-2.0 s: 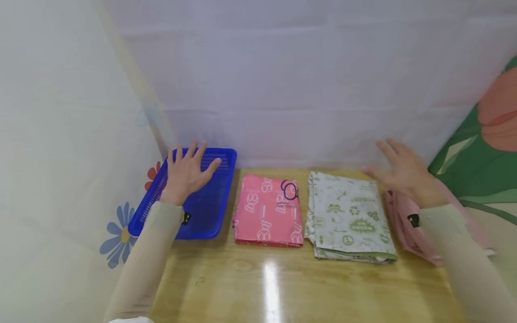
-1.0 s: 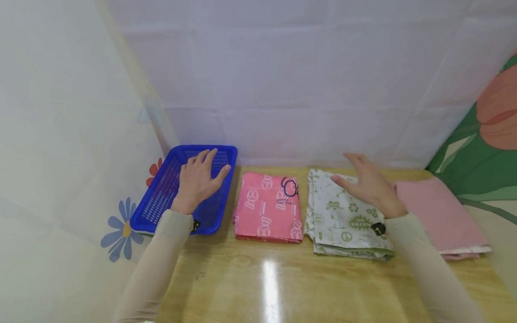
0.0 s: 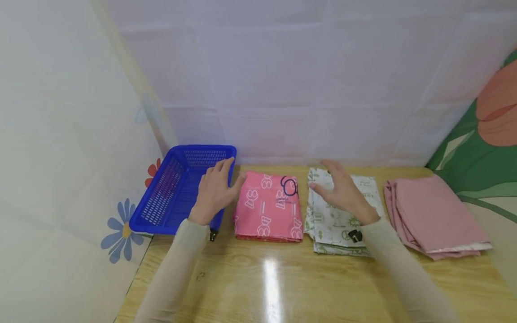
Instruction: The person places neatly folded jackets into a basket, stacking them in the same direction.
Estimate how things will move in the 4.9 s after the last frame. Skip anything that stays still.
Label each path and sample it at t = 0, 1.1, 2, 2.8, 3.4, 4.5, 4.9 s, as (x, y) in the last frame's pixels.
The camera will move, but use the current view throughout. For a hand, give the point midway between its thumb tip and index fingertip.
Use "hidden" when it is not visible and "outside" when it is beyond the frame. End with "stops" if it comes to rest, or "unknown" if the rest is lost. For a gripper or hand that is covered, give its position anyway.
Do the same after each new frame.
left hand: (230, 166) (245, 179) (250, 190) (248, 196) (247, 196) stops
right hand: (306, 172) (295, 186) (285, 193) (278, 196) stops

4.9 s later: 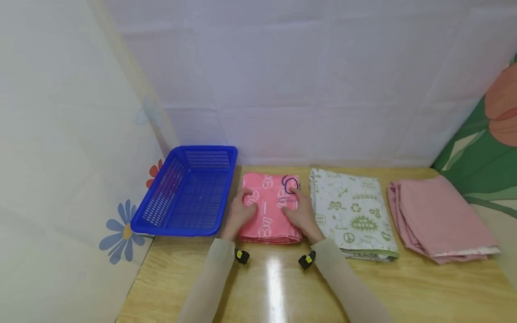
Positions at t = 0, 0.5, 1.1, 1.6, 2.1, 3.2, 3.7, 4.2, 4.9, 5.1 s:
bright pink patterned folded jacket: (271, 207) (272, 205) (273, 198) (266, 193) (254, 190) (221, 176) (204, 173) (192, 174) (188, 184) (187, 187)
left hand: (245, 198) (244, 194) (242, 186) (234, 181) (221, 180) (189, 161) (172, 159) (162, 160) (160, 171) (163, 173)
right hand: (278, 198) (280, 195) (282, 186) (277, 180) (267, 177) (238, 163) (222, 160) (209, 163) (201, 176) (201, 178)

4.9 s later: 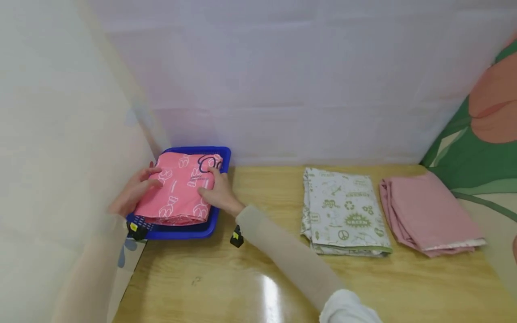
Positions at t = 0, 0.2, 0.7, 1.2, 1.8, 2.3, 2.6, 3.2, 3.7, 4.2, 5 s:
bright pink patterned folded jacket: (181, 187) (181, 189) (183, 194) (187, 196) stops
left hand: (152, 174) (154, 176) (151, 177) (157, 174) (173, 180) (188, 185) (195, 186) (216, 190) (239, 192) (255, 191) (283, 192)
right hand: (194, 177) (195, 180) (190, 184) (192, 184) (209, 182) (227, 183) (245, 182) (268, 184) (290, 184) (309, 183) (333, 188)

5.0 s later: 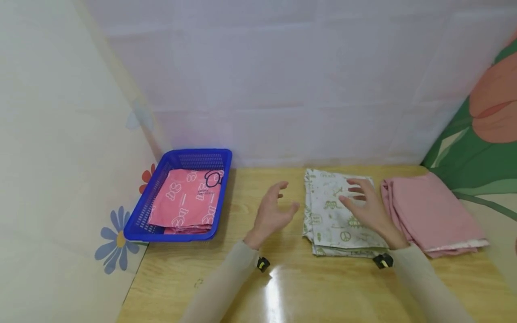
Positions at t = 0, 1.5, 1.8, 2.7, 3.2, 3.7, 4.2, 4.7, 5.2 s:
white and green printed folded jacket: (345, 212) (345, 212) (345, 212) (345, 212) (344, 212) (344, 211) (342, 205) (331, 200) (315, 197)
left hand: (284, 193) (311, 202) (316, 203) (319, 203) (314, 203) (316, 203) (312, 196) (298, 190) (279, 186)
right hand: (334, 188) (358, 201) (359, 201) (356, 199) (357, 200) (358, 199) (358, 193) (348, 188) (332, 184)

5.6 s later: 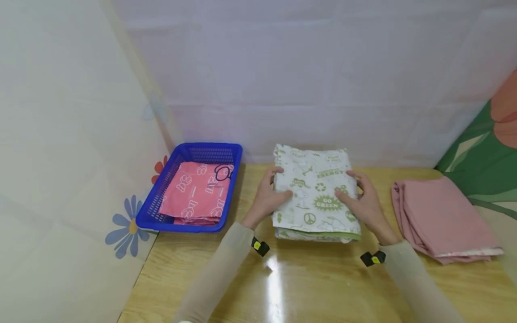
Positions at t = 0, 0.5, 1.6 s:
white and green printed folded jacket: (315, 191) (300, 185) (259, 171)
left hand: (280, 181) (264, 176) (223, 162)
right hand: (333, 181) (318, 174) (279, 159)

